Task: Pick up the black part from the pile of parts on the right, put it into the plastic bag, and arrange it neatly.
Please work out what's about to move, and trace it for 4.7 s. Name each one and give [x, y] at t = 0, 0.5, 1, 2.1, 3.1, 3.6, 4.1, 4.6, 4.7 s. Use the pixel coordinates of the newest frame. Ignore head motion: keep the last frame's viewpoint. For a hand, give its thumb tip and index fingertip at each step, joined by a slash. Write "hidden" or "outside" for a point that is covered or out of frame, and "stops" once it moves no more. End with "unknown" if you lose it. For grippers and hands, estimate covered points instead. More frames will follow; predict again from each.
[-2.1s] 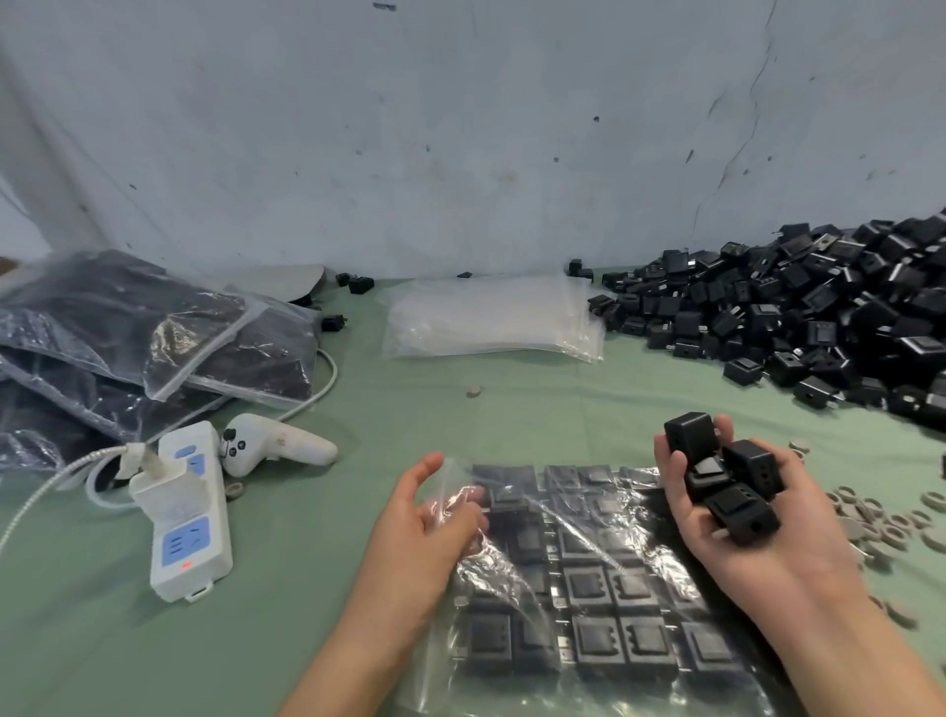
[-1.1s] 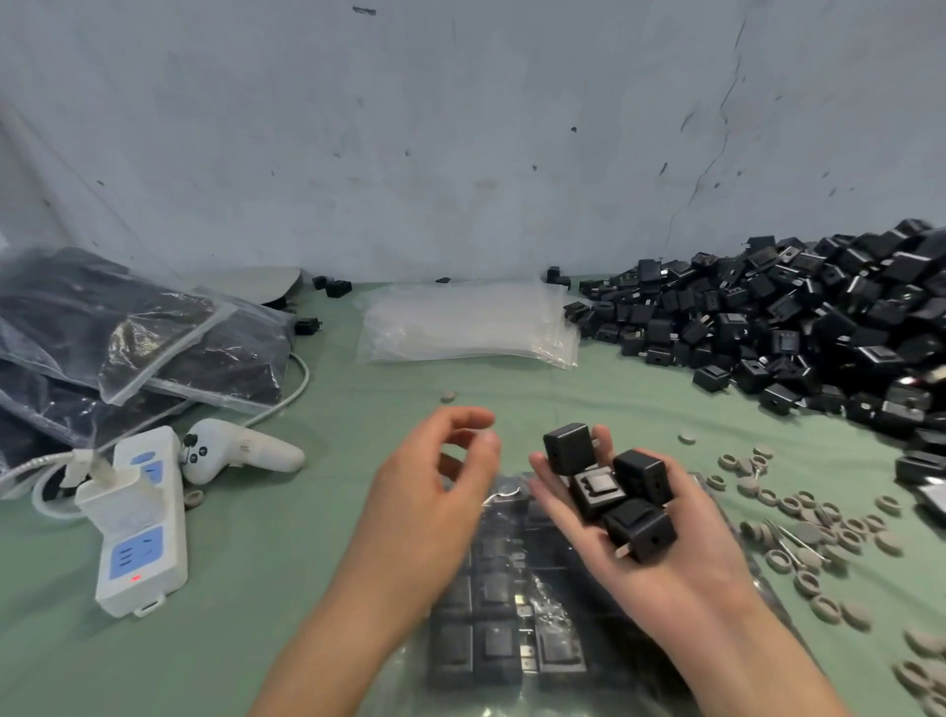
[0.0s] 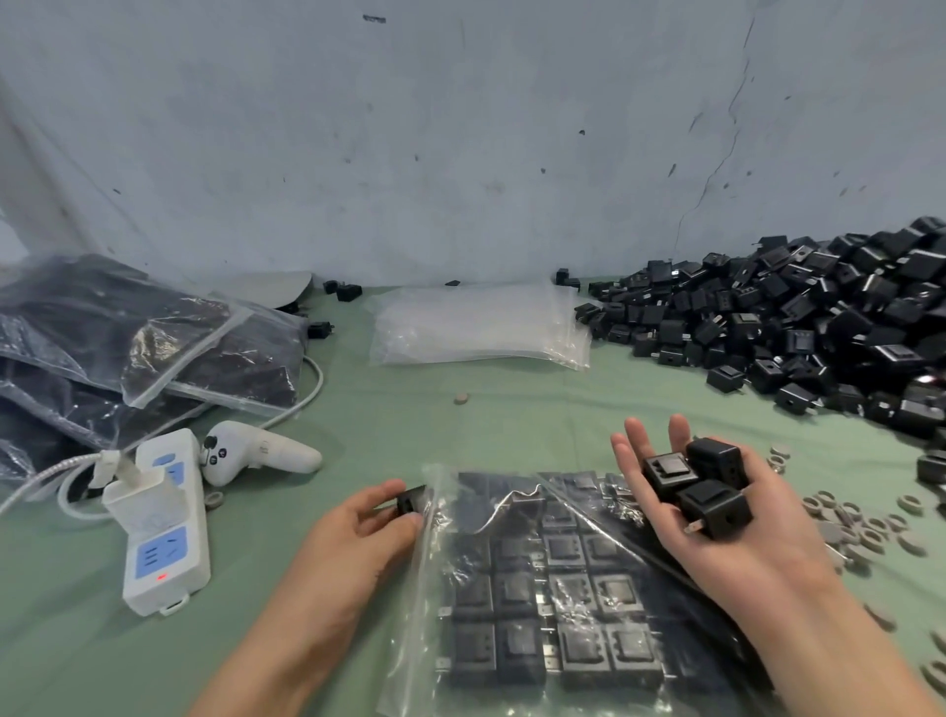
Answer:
clear zip bag of black parts: [569, 594] [578, 592] [574, 592] [564, 585] [503, 542] [503, 542] [564, 555] stops
black plug adapter: [714, 509] [708, 513] [714, 518] [706, 520] [639, 539] [391, 508] hidden hidden hidden
black plug adapter: [670, 475] [662, 479] [670, 483] [661, 487] [678, 487] stops
black plug adapter: [715, 461] [710, 465] [715, 470] [708, 473] [647, 483] [734, 471] stops
left hand: [421, 528]/[415, 491] [463, 506]/[458, 486] [481, 489]/[428, 455] [489, 523]/[448, 446] [678, 561]/[652, 485] [406, 527]/[399, 474] [459, 522]/[446, 460] [458, 507]/[428, 466] [450, 514]/[426, 461]
right hand: [711, 432]/[674, 410] [700, 433]/[668, 414] [705, 437]/[673, 418] [694, 439]/[664, 423] [633, 446]/[608, 434] [732, 437]/[704, 424] [722, 442]/[694, 431] [725, 438]/[703, 428] [726, 437]/[705, 425]

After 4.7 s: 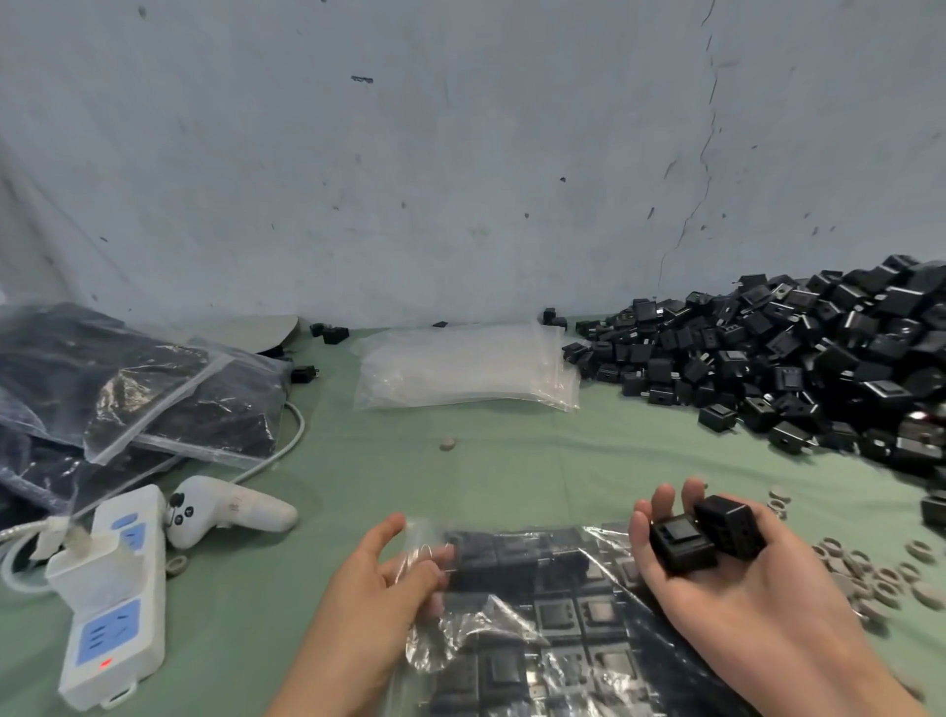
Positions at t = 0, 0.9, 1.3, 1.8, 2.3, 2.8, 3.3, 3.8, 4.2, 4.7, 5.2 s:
clear zip bag of black parts: [559, 631] [565, 669] [573, 677] [571, 681] [580, 681] [572, 701] [572, 701] [582, 678] [597, 680] [600, 680] [593, 687]
black plug adapter: [680, 544] [674, 539] [681, 540] [680, 540] [730, 532] [642, 551] [641, 526] [644, 551] [648, 551] [648, 556] [612, 560]
black plug adapter: [729, 526] [720, 520] [727, 521] [723, 521] [763, 505] [623, 506] [404, 501] [382, 589] hidden hidden hidden
left hand: [434, 576]/[409, 515] [434, 582]/[429, 517] [439, 579]/[445, 502] [449, 554]/[453, 519] [436, 546]/[452, 519] [505, 487]/[519, 473] [415, 494]/[409, 468] [375, 591]/[389, 568] [448, 593]/[417, 539] [461, 577]/[434, 511] [452, 552]/[428, 512]
right hand: [723, 484]/[700, 472] [711, 484]/[687, 474] [718, 487]/[695, 478] [718, 479]/[693, 487] [749, 474]/[703, 472] [634, 456]/[592, 499] [595, 502]/[596, 461] [629, 555]/[613, 522] [630, 551]/[612, 521] [631, 550]/[612, 521] [601, 558]/[567, 523]

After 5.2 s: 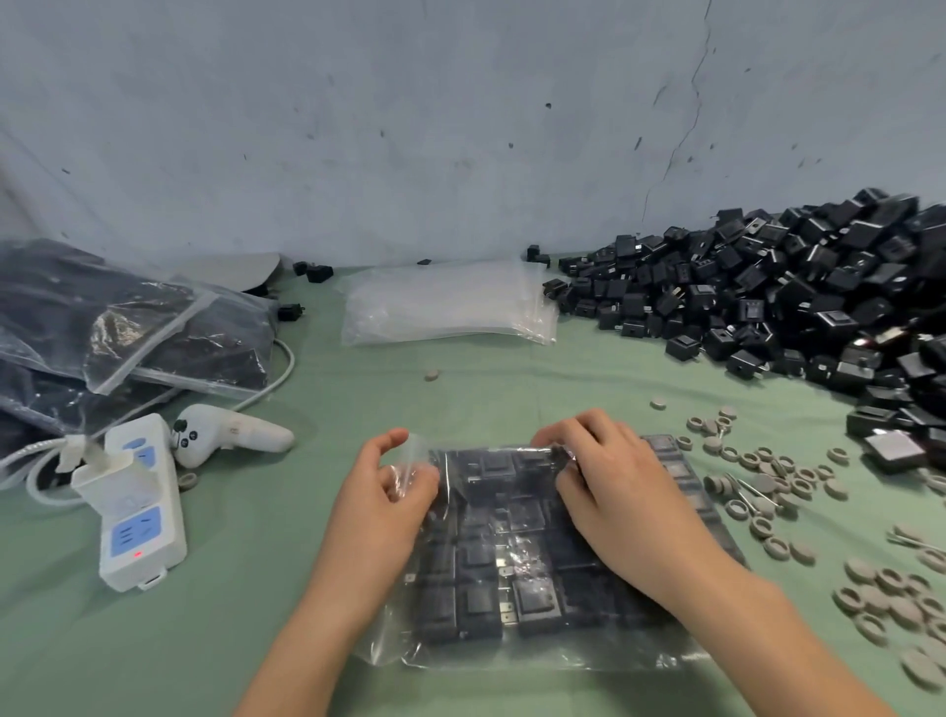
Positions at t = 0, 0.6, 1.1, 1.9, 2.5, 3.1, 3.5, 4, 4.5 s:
black plug adapter: [571, 464] hidden hidden [537, 439] [341, 452] [380, 474] hidden hidden hidden
left hand: [432, 461]/[410, 429] [425, 475]/[437, 433] [403, 477]/[410, 448] [365, 429]/[373, 411] [365, 449]/[364, 437] [383, 487]/[384, 465] [419, 472]/[431, 467] [423, 457]/[425, 476] [403, 451]/[408, 459]
right hand: [561, 462]/[533, 435] [510, 489]/[473, 461] [526, 478]/[486, 446] [502, 448]/[497, 398] [471, 456]/[469, 378] [535, 462]/[513, 443] [501, 480]/[472, 445] [482, 490]/[453, 460] [465, 505]/[431, 463]

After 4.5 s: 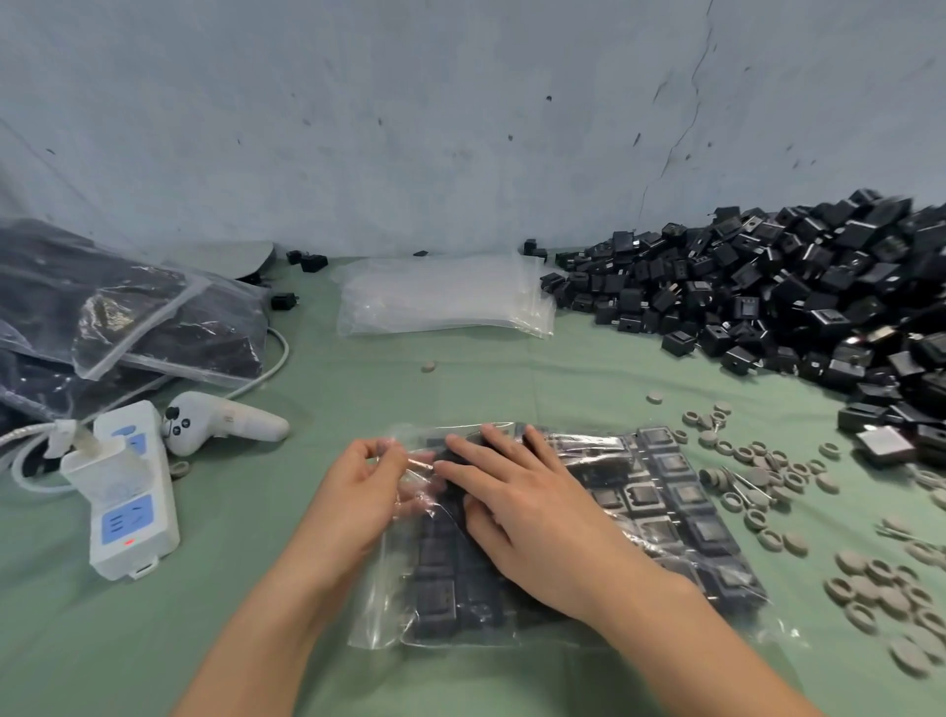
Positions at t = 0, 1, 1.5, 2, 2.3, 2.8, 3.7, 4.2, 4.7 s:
left hand: [402, 441]/[407, 449] [405, 431]/[414, 440] [403, 416]/[411, 423] [395, 433]/[411, 439] [399, 435]/[408, 440] [341, 453]/[323, 428] outside/[900, 383] [930, 436]/[877, 405] [894, 335]/[886, 351]
right hand: [465, 495]/[431, 453] [520, 452]/[503, 420] [493, 465]/[481, 425] [506, 449]/[500, 404] [525, 437]/[515, 401] [646, 418]/[626, 398] unknown

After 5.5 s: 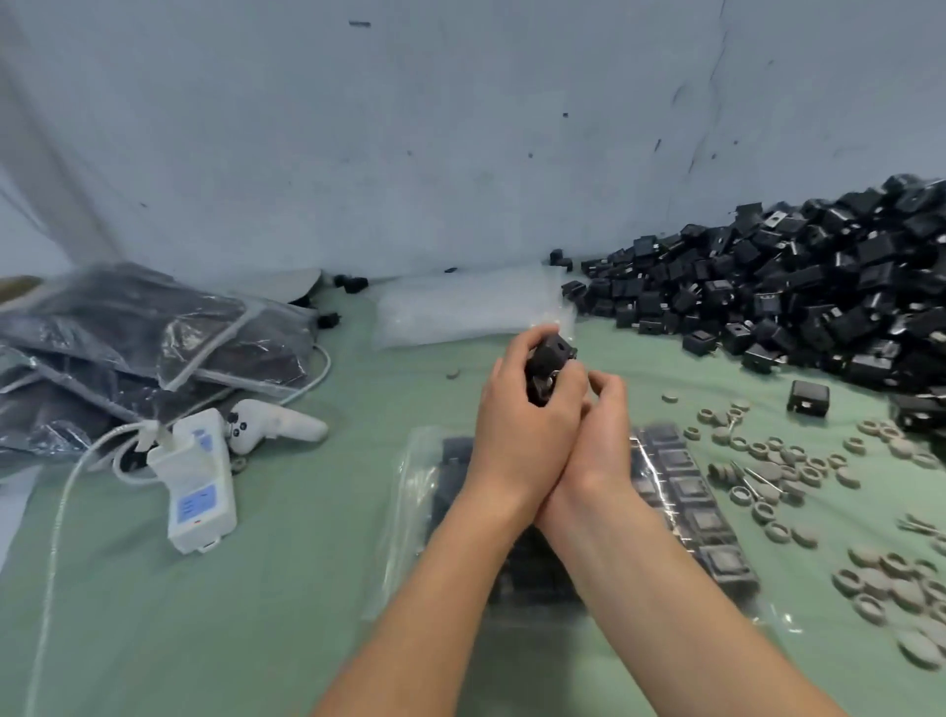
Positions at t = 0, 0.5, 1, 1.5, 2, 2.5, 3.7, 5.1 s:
clear zip bag of black parts: [569, 525] [569, 525] [569, 525] [569, 525] [540, 522] [543, 529] [508, 530] [529, 526]
black plug adapter: hidden hidden [409, 431] [369, 503] hidden hidden hidden hidden
black plug adapter: hidden hidden hidden [689, 467] [636, 423] [617, 407] [553, 431] [436, 498]
handful of black plug adapters: [547, 368] [539, 401] [587, 490] [722, 499] [667, 450] [650, 433] [594, 454] [615, 441]
left hand: [577, 368]/[571, 331] [562, 407]/[554, 359] [448, 427]/[422, 391] [363, 494]/[365, 487] [402, 453]/[425, 483] [414, 474]/[421, 491] [431, 414]/[437, 412] [416, 474]/[417, 487]

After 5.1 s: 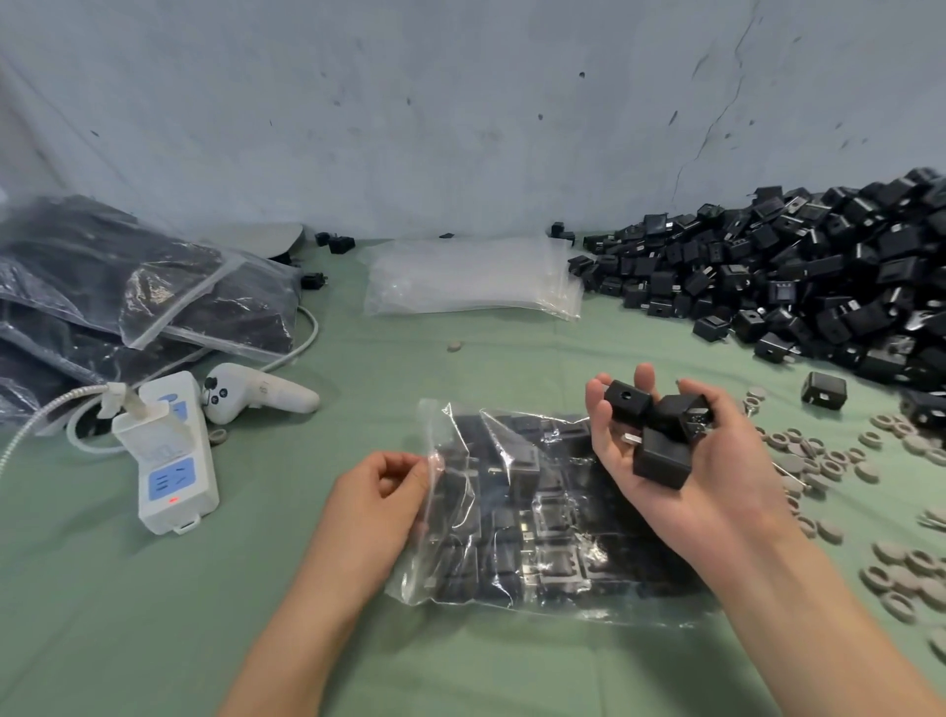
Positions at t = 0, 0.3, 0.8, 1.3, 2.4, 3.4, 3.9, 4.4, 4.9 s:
left hand: [430, 455]/[430, 469] [423, 446]/[430, 466] [433, 455]/[426, 457] [426, 444]/[429, 444] [422, 430]/[427, 435] [425, 431]/[426, 437] [425, 437]/[430, 447] [429, 438]/[435, 450] [436, 449]/[436, 467]

